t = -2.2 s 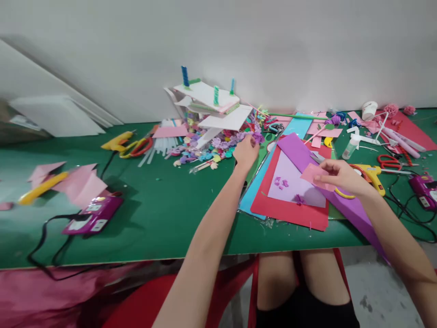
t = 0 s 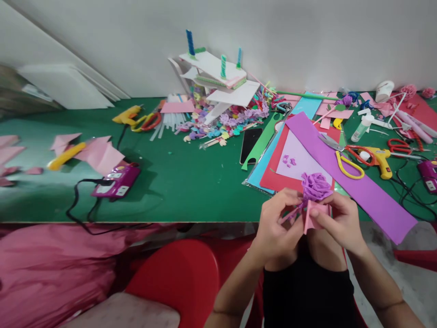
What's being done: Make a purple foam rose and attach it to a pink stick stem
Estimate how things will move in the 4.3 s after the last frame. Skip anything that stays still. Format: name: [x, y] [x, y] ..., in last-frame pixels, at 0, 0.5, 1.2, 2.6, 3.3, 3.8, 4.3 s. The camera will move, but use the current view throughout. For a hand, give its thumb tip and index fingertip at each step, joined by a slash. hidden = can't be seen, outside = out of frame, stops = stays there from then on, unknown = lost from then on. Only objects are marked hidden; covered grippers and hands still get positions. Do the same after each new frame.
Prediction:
small pink foam piece: [314, 216] [310, 209] [309, 211] [314, 205] [308, 205] [311, 208] [318, 199]
left hand: [304, 214]/[303, 211] [301, 204]/[301, 205] [300, 193]/[294, 209] [301, 192]/[294, 202] [310, 183]/[300, 182] [317, 190]/[307, 180] [327, 196]/[309, 192]
right hand: [309, 207]/[315, 215] [310, 201]/[315, 208] [313, 202]/[316, 212] [319, 197]/[325, 203] [312, 195]/[316, 198] [316, 193]/[318, 197] [315, 191]/[310, 175]

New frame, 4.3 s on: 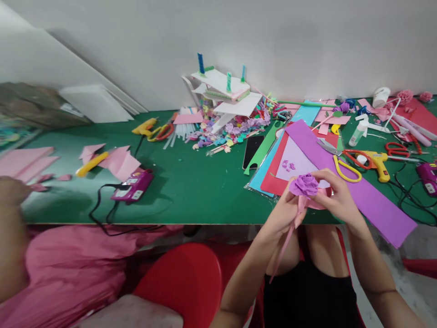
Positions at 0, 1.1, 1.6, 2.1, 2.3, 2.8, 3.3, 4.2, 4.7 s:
purple foam rose on pink stick: [305, 187] [308, 157] [299, 156] [300, 156] [301, 156] [301, 157] [300, 160] [295, 164] [303, 163]
small pink foam piece: [313, 201] [308, 175] [306, 180] [309, 179] [309, 177] [308, 179] [306, 180] [302, 184] [302, 180]
left hand: [320, 198]/[305, 195] [304, 187]/[299, 166] [301, 186]/[295, 162] [300, 185]/[296, 164] [302, 186]/[298, 170] [297, 185]/[297, 175] [300, 184]/[293, 179] [300, 186]/[288, 192] [298, 179]/[300, 189]
right hand: [309, 193]/[305, 178] [312, 173]/[318, 172] [309, 176]/[313, 178] [313, 173]/[318, 176] [313, 172]/[318, 174] [311, 172]/[316, 175] [307, 173]/[314, 177] [304, 177]/[309, 179] [304, 177]/[311, 177]

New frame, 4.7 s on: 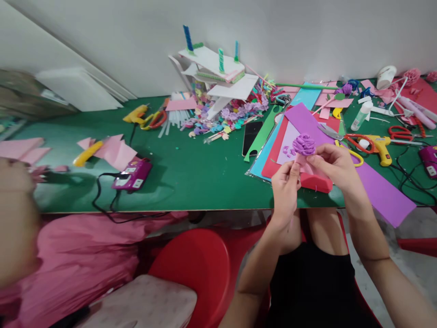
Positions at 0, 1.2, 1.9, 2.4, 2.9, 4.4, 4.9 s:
purple foam rose on pink stick: [304, 146] [315, 145] [307, 138] [300, 136] [300, 136] [305, 140] [304, 139]
small pink foam piece: [303, 163] [318, 163] [312, 157] [307, 157] [306, 158] [310, 159] [309, 157]
left hand: [300, 162]/[302, 172] [312, 163]/[308, 171] [307, 163]/[298, 159] [305, 171]/[296, 164] [304, 171]/[296, 163] [310, 171]/[300, 175] [306, 169]/[300, 174]
right hand: [306, 159]/[312, 160] [313, 158]/[318, 158] [312, 156]/[320, 152] [318, 152]/[324, 159] [312, 159]/[318, 163] [317, 154]/[321, 160] [318, 149]/[315, 157]

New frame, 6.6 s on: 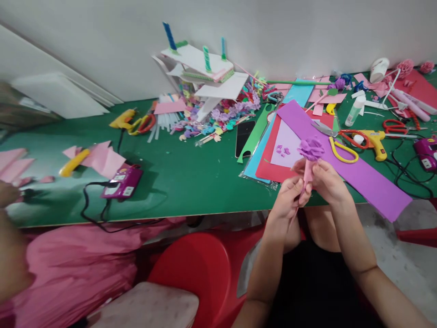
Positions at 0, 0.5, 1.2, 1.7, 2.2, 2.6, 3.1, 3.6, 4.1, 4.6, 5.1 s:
purple foam rose on pink stick: [311, 149] [311, 153] [349, 170] [339, 172] [342, 165] [318, 124] [313, 98] [289, 117] [263, 110] [261, 107] [259, 110]
small pink foam piece: [308, 170] [308, 174] [333, 183] [326, 178] [328, 174] [311, 139] [308, 115] [292, 131] [270, 122] stops
left hand: [307, 180]/[307, 193] [309, 183]/[306, 196] [319, 195]/[315, 208] [313, 193]/[312, 207] [311, 192]/[312, 207] [312, 156]/[310, 172] [307, 133]/[306, 148] [294, 131]/[302, 136] [275, 120]/[276, 128] [276, 120]/[279, 133] [272, 117]/[277, 120]
right hand: [310, 166]/[298, 169] [309, 165]/[304, 178] [344, 197]/[327, 200] [313, 176]/[295, 198] [316, 172]/[300, 202] [310, 140]/[291, 147] [304, 119]/[301, 131] [293, 132]/[294, 144] [282, 144]/[279, 157] [284, 146]/[276, 159] [284, 145]/[284, 152]

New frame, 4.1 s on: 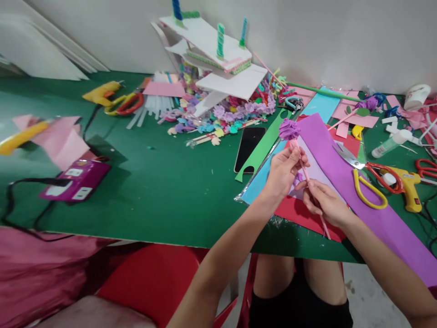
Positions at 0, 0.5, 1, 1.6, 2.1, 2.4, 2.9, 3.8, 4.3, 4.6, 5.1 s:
purple foam rose on pink stick: [290, 130] [291, 129] [284, 130] [287, 129] [283, 134] [289, 130] [290, 131] [286, 128] [280, 125] [277, 128] [264, 126]
small pink foam piece: [294, 146] [297, 145] [292, 144] [295, 145] [290, 147] [295, 145] [295, 146] [293, 145] [289, 140] [286, 142] [272, 140]
left hand: [302, 144]/[300, 154] [308, 152]/[306, 166] [299, 141]/[304, 145] [296, 141]/[302, 147] [291, 138]/[293, 157] [294, 141]/[302, 151] [297, 142]/[304, 157] [301, 146]/[301, 162] [294, 145]/[298, 152] [295, 143]/[295, 152] [278, 132]/[281, 150]
right hand: [307, 180]/[297, 192] [312, 188]/[297, 203] [310, 183]/[305, 188] [308, 186]/[305, 193] [307, 186]/[300, 196] [307, 189]/[299, 196] [307, 190]/[302, 195] [308, 191]/[300, 196] [308, 190]/[308, 191] [308, 186]/[303, 192] [307, 187]/[301, 193]

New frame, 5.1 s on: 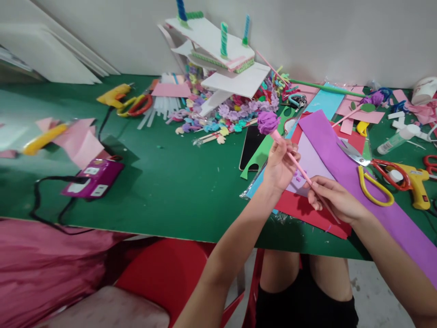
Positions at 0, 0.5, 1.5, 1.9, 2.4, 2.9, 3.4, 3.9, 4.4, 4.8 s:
purple foam rose on pink stick: [268, 123] [280, 115] [364, 177] [330, 172] [312, 198] [319, 214] [318, 214] [295, 216] [309, 134] [302, 140]
small pink foam piece: [277, 137] [289, 129] [339, 158] [322, 155] [320, 181] [324, 199] [323, 198] [310, 203] [322, 144] [312, 150]
left hand: [283, 129]/[286, 146] [298, 136]/[301, 146] [353, 166]/[345, 165] [315, 153]/[330, 150] [315, 175]/[331, 169] [306, 161]/[311, 154] [307, 167]/[311, 165] [270, 132]/[274, 128] [296, 150]/[290, 148] [301, 150]/[297, 146]
right hand: [311, 184]/[306, 190] [315, 181]/[307, 188] [323, 175]/[328, 171] [332, 169]/[328, 161] [325, 206]/[322, 193] [320, 178]/[324, 184] [333, 174]/[331, 178] [330, 172]/[322, 172] [339, 163]/[335, 160] [328, 171]/[325, 168]

